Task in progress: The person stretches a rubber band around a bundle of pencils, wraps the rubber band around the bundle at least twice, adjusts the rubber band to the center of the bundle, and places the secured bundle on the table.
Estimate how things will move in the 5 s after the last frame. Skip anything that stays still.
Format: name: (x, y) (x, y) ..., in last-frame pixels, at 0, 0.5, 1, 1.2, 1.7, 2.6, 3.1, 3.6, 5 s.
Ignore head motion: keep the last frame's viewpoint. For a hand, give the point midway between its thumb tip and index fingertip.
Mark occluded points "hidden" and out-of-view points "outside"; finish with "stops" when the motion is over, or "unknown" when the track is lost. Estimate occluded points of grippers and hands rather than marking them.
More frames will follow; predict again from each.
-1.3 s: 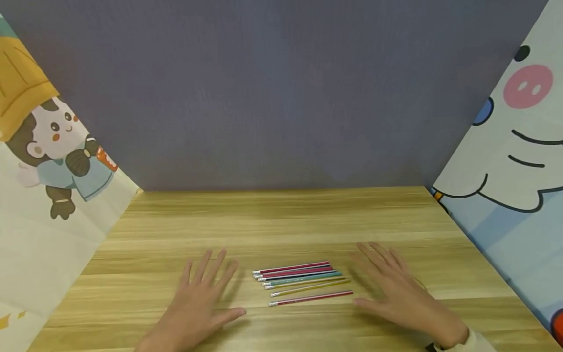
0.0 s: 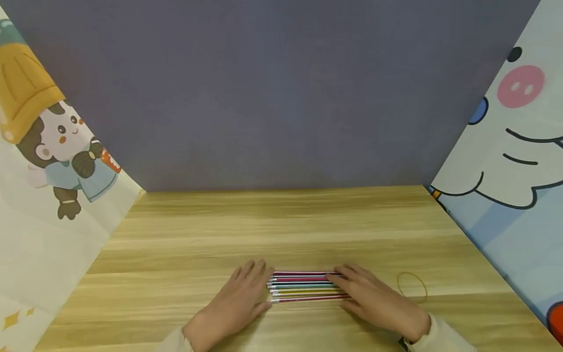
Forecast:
left hand: (273, 289) (278, 279) (260, 253) (260, 253) (267, 258) (278, 265) (272, 260) (271, 263) (290, 291)
right hand: (335, 292) (338, 270) (358, 254) (358, 254) (349, 256) (331, 292) (337, 267) (341, 265) (320, 291)

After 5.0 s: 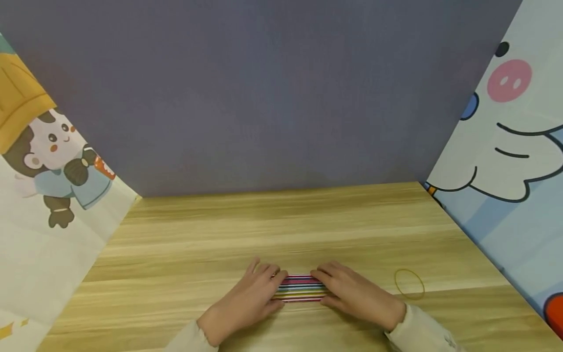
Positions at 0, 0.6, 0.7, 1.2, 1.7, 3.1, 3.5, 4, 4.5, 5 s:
bundle of colored pencils: (303, 287) (304, 284) (303, 285) (301, 286) (298, 269) (301, 295) (300, 298) (302, 301) (297, 292) (298, 296)
left hand: (288, 292) (288, 289) (289, 290) (293, 287) (304, 286) (331, 307) (331, 304) (336, 310) (328, 300) (328, 303)
right hand: (318, 291) (322, 291) (320, 292) (311, 287) (314, 251) (303, 249) (301, 252) (304, 255) (310, 252) (302, 250)

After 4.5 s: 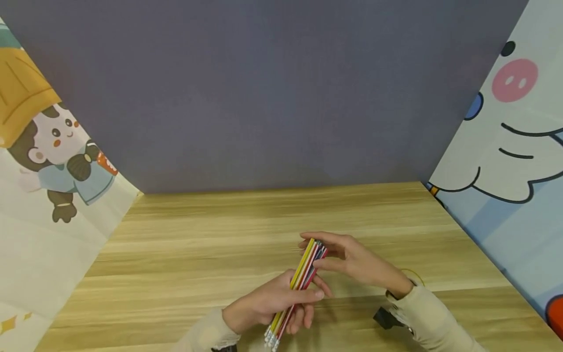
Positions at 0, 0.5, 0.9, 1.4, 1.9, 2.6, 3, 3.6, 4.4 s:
bundle of colored pencils: (297, 290) (298, 294) (297, 289) (296, 293) (293, 291) (286, 279) stops
left hand: (329, 298) (329, 301) (326, 295) (327, 298) (323, 290) (314, 272) stops
right hand: (311, 250) (303, 249) (308, 241) (303, 245) (307, 246) (389, 254) (415, 273) (413, 267) (406, 236)

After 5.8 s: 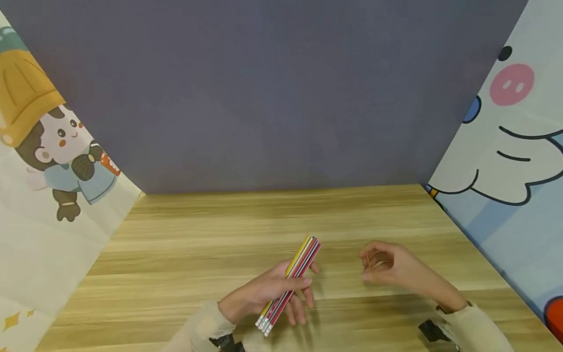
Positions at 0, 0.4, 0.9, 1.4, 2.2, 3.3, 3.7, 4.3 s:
bundle of colored pencils: (289, 285) (288, 284) (292, 293) (293, 296) (290, 284) (296, 308) (294, 316) (303, 300)
yellow rubber band: (366, 267) (334, 253) (327, 260) (322, 268) (330, 262) (330, 296) (325, 311) hidden
left hand: (318, 280) (317, 278) (324, 293) (327, 302) (320, 281) (321, 323) (313, 330) (304, 308)
right hand: (365, 268) (338, 254) (329, 262) (322, 275) (347, 263) (327, 308) (319, 318) (324, 296)

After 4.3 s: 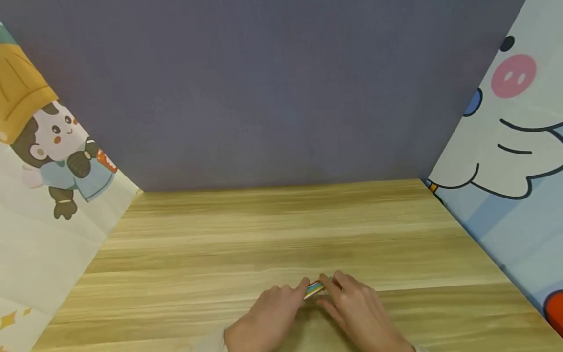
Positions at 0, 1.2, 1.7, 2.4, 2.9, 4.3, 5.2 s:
bundle of colored pencils: (301, 296) (290, 283) (294, 286) (301, 307) (297, 307) (298, 298) (314, 265)
yellow rubber band: hidden (319, 269) (325, 267) (333, 300) hidden (328, 272) (346, 261)
left hand: (302, 304) (309, 290) (316, 294) (313, 314) (307, 310) (321, 313) (292, 239)
right hand: (322, 293) (327, 291) (331, 278) (328, 311) (334, 304) (331, 271) (343, 263)

